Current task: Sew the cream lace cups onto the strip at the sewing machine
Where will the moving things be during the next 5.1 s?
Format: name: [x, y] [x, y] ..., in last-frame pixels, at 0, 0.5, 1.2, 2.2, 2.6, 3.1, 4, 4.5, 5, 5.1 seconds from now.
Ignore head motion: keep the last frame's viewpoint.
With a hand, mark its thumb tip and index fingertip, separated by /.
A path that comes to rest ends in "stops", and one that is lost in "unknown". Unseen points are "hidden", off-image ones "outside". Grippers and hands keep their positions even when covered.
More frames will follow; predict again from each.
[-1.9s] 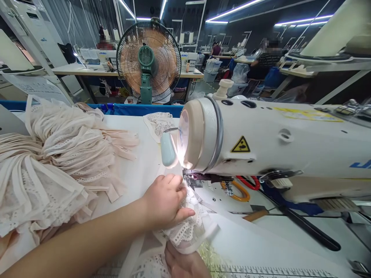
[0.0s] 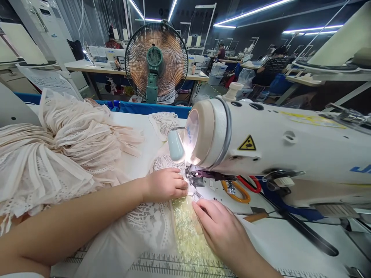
cream lace bra piece: [159, 205] [156, 196] [155, 196] [167, 191] [167, 191] [167, 190] [175, 184] [176, 183] [174, 179] [173, 178]
left hand: [183, 194]/[186, 197] [180, 179]/[183, 180] [172, 199]/[171, 200] [170, 197]/[179, 185] [171, 193]/[177, 186] [176, 184]/[176, 184] [170, 202]/[173, 164] [169, 181]/[173, 165] [185, 195]/[186, 187] [185, 194]/[186, 186]
right hand: [206, 216]/[192, 206] [207, 216]/[193, 205] [201, 237]/[197, 216] [191, 220]/[198, 237] [191, 218]/[197, 236] [192, 212]/[198, 229] [197, 209]/[189, 206] [195, 208]/[188, 203] [194, 209]/[190, 212] [194, 209]/[189, 211]

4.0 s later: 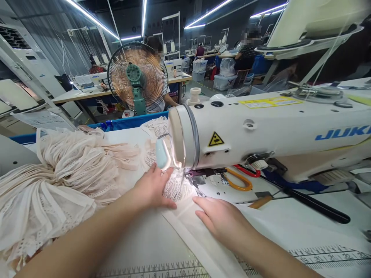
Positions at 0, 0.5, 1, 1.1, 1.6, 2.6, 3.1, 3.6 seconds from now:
cream lace bra piece: [177, 189] [178, 188] [174, 185] [174, 184] [174, 180] [170, 175] [168, 168] [163, 156]
left hand: [175, 209]/[171, 170] [170, 188]/[171, 171] [187, 198]/[188, 190] [188, 197]/[187, 189] [197, 215]/[188, 189] [194, 211]/[189, 216] [189, 209]/[186, 212] [183, 195]/[182, 198]
right hand: [201, 210]/[195, 209] [200, 209]/[194, 205] [200, 211]/[197, 214] [199, 210]/[196, 214] [204, 217]/[205, 224] [215, 228]/[208, 229] [206, 216]/[196, 206] [199, 209]/[191, 190]

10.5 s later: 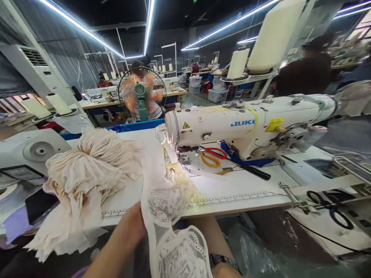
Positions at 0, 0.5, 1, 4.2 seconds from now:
cream lace bra piece: [168, 220] [175, 207] [181, 200] [187, 208]
left hand: [151, 202]/[157, 203] [172, 197]/[173, 198] [185, 200]/[175, 205] [178, 174]/[178, 167]

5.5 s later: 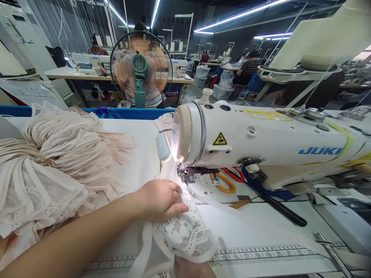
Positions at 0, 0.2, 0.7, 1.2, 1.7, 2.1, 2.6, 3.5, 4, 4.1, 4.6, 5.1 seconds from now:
cream lace bra piece: [177, 239] [171, 237] [167, 228] [163, 221] [159, 218] [153, 216] [151, 221] [151, 209] [150, 207] [150, 207] [154, 204] [163, 196]
left hand: [185, 208]/[177, 208] [185, 204]/[179, 202] [188, 209]/[181, 195] [185, 207]/[175, 187] [178, 207]/[176, 180] [170, 206]/[179, 191] [179, 225]/[178, 213] [178, 192]/[176, 193] [174, 186]/[177, 185] [173, 183]/[177, 181] [166, 174]/[171, 172] [176, 181]/[168, 184]

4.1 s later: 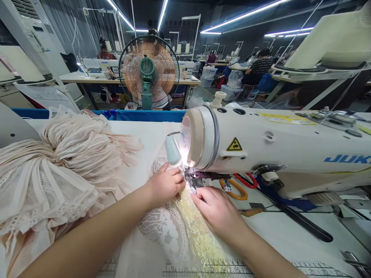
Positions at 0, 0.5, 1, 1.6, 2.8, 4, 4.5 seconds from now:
cream lace bra piece: [158, 210] [162, 207] [172, 200] [172, 200] [172, 195] [176, 186] [177, 188]
left hand: [180, 186]/[185, 185] [174, 177]/[179, 175] [185, 185]/[176, 188] [172, 191]/[179, 187] [175, 179]/[178, 175] [166, 189]/[171, 162] [182, 218]/[183, 195]
right hand: [202, 200]/[198, 206] [205, 207]/[196, 205] [194, 254]/[209, 206] [187, 222]/[192, 238] [195, 209]/[191, 212] [190, 203]/[189, 183] [194, 216]/[190, 197]

